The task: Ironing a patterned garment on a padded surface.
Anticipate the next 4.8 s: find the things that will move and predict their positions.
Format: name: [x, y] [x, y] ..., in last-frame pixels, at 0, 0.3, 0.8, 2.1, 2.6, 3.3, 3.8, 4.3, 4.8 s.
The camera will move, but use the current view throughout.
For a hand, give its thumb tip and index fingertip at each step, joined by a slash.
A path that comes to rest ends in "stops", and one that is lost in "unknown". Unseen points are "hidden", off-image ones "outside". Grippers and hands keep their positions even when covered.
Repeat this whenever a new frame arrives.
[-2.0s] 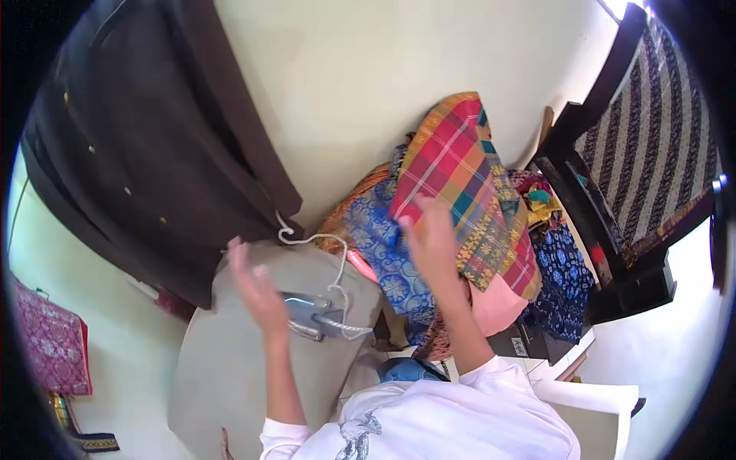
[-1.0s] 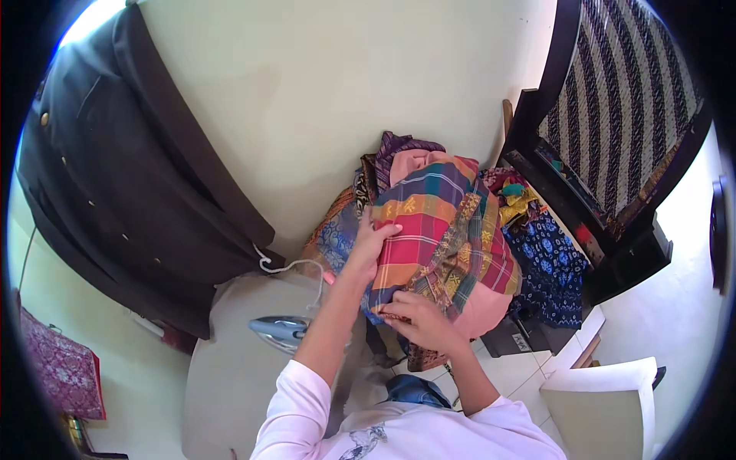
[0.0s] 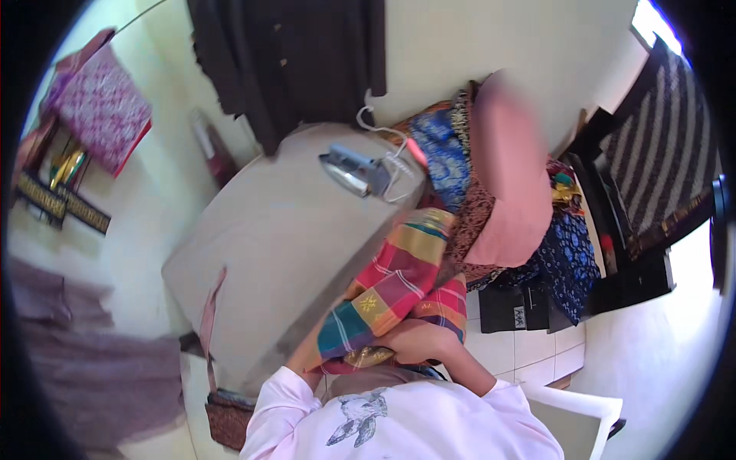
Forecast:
colorful plaid skirt: [393, 293] [335, 326] [335, 325] [360, 299] [315, 303] [284, 248] stops
left hand: [354, 250]/[381, 250] [307, 308]/[335, 292] [257, 327]/[282, 301] [272, 389]/[259, 387] [218, 430]/[172, 432] [266, 243]/[250, 229] [268, 246]/[251, 234] [313, 250]/[290, 240] [307, 248]/[286, 240]
right hand: [388, 356]/[369, 339] [386, 389]/[354, 345] [391, 256]/[387, 246] [432, 170]/[422, 158] [419, 125]/[425, 118] [264, 220]/[255, 202] [294, 225]/[285, 201] [330, 161]/[333, 143] [344, 169]/[351, 149]

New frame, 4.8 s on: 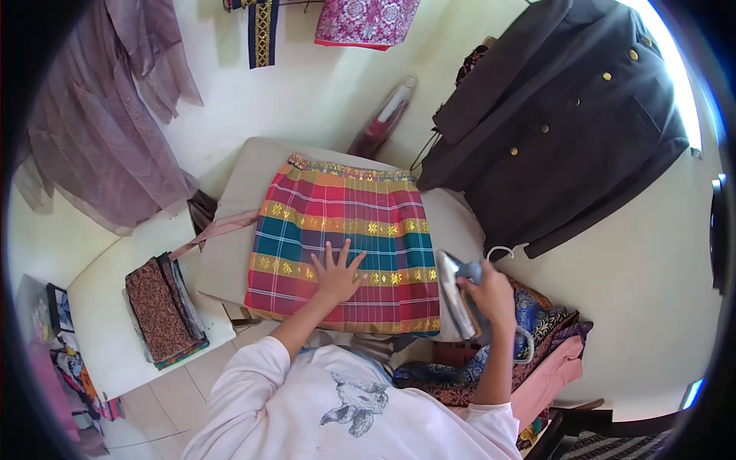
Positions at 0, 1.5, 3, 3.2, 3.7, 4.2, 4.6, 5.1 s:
blue clothes iron: [462, 294] [384, 231] [406, 241] [409, 263] [411, 226] [411, 263] [401, 259] [372, 209]
left hand: [366, 278]/[361, 252] [327, 237]/[328, 234] [361, 231]/[362, 211] [357, 232]/[358, 212] unknown
right hand: [462, 281]/[482, 274] [386, 222]/[401, 217] [406, 228]/[420, 226] [409, 254]/[423, 251] [414, 214]/[426, 213] [414, 254]/[427, 251] [402, 249]/[415, 246] [371, 195]/[384, 192]

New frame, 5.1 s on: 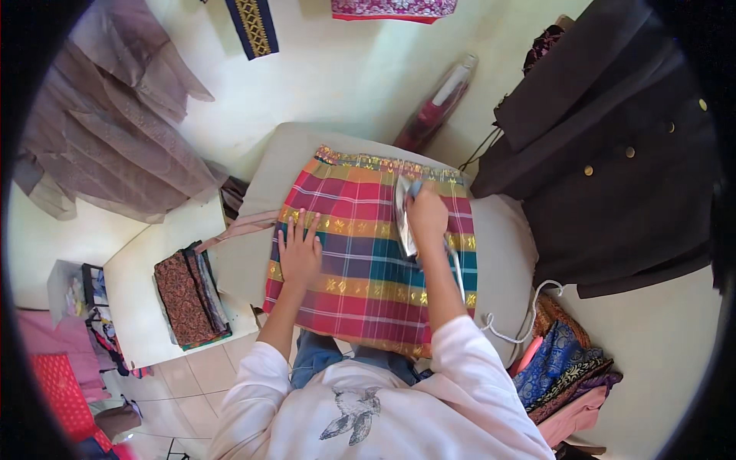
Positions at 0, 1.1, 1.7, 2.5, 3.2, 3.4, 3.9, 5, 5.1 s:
blue clothes iron: [408, 214] [340, 244] [319, 200] [306, 205] [343, 201] [343, 240] [371, 206] [338, 258] [331, 259]
left hand: [314, 239]/[317, 215] [301, 248]/[296, 220] [294, 242]/[288, 213] [286, 244]/[283, 215] [281, 243]/[281, 215] [279, 243]/[280, 215] [343, 240]/[342, 214] [311, 251]/[296, 228] [312, 251]/[296, 229]
right hand: [410, 196]/[425, 193] [342, 223]/[360, 221] [319, 178]/[337, 177] [310, 191]/[326, 189] [354, 186]/[361, 185] [349, 228]/[360, 225] [371, 193]/[388, 188] [337, 246]/[353, 238] [331, 250]/[347, 244]

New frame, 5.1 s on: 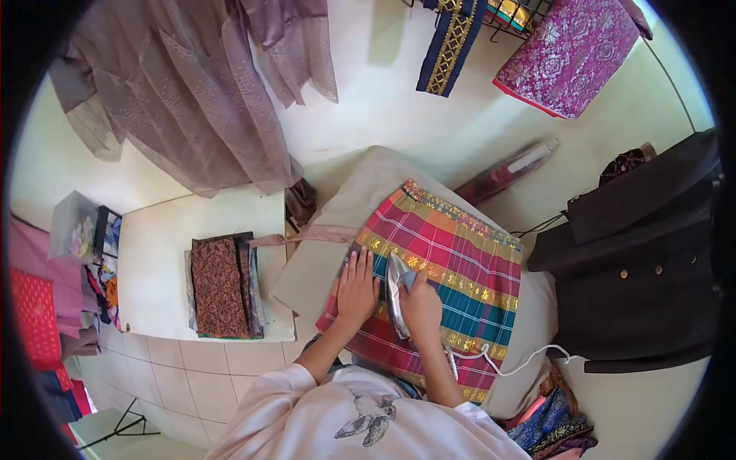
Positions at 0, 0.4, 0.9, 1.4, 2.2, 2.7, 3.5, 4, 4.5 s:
blue clothes iron: [400, 293] [406, 230] [406, 320] [425, 293] [459, 315] [483, 288] [494, 278] [481, 353] [505, 279]
left hand: [378, 278]/[369, 253] [380, 276]/[372, 248] [382, 291]/[390, 264] [390, 283]/[398, 263] [431, 306]/[436, 282] [430, 309]/[434, 283] [450, 315]/[463, 297] unknown
right hand: [403, 285]/[419, 283] [411, 208]/[428, 206] [412, 314]/[427, 319] [434, 283]/[446, 288] [465, 306]/[475, 308] [493, 274]/[503, 277] [503, 271]/[510, 273] [486, 345]/[497, 347] [518, 272]/[521, 272]

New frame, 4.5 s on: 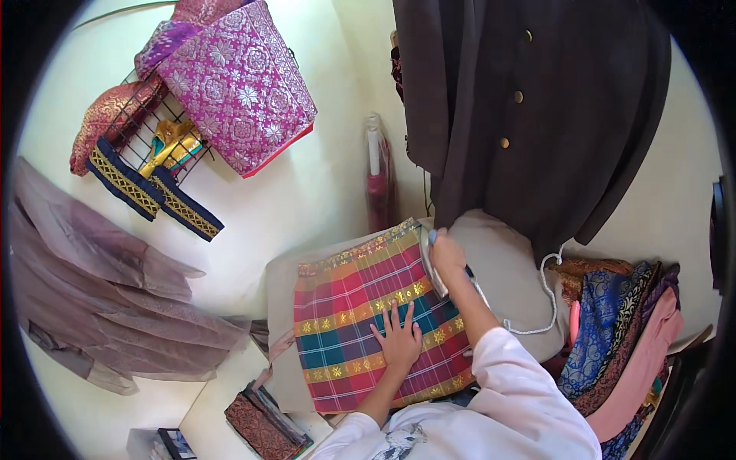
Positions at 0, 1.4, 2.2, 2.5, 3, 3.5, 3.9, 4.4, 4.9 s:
blue clothes iron: [435, 260] [380, 344] [345, 362] [335, 301] [332, 358] [319, 351] [310, 345] [344, 367] [337, 303]
right hand: [439, 244]/[443, 241] [374, 339]/[391, 333] [343, 359]/[357, 352] [331, 289]/[342, 283] [330, 353]/[342, 346] [316, 339]/[325, 332] [313, 336]/[319, 332] [337, 358]/[351, 351] [337, 285]/[344, 280]

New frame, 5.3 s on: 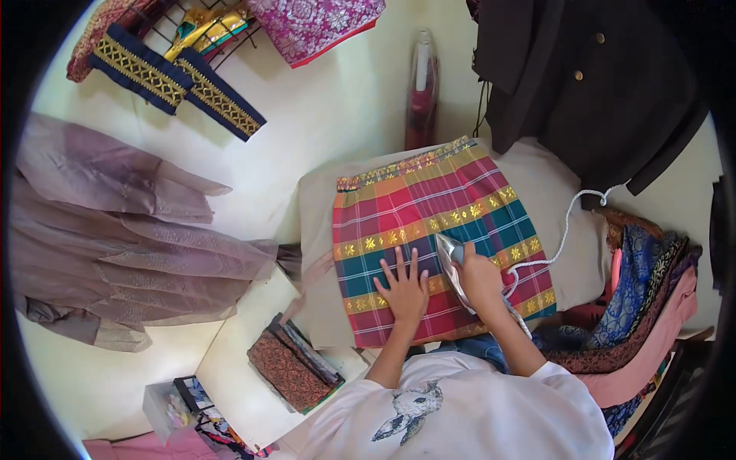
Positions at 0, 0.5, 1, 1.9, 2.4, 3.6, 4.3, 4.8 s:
blue clothes iron: [455, 269] [431, 206] [472, 219] [486, 192] [520, 253] [458, 197] [446, 270] [422, 246]
left hand: [419, 273]/[407, 251] [442, 264]/[422, 244] [449, 265]/[430, 245] [483, 275]/[468, 250] [488, 278]/[466, 250] [453, 274]/[438, 253] [421, 300]/[411, 278] [406, 305]/[398, 281]
right hand: [454, 262]/[467, 251] [433, 191]/[437, 183] [471, 208]/[482, 195] [486, 177]/[489, 166] [520, 247]/[526, 234] [456, 182]/[462, 162] [447, 258]/[456, 245] [421, 230]/[428, 211]

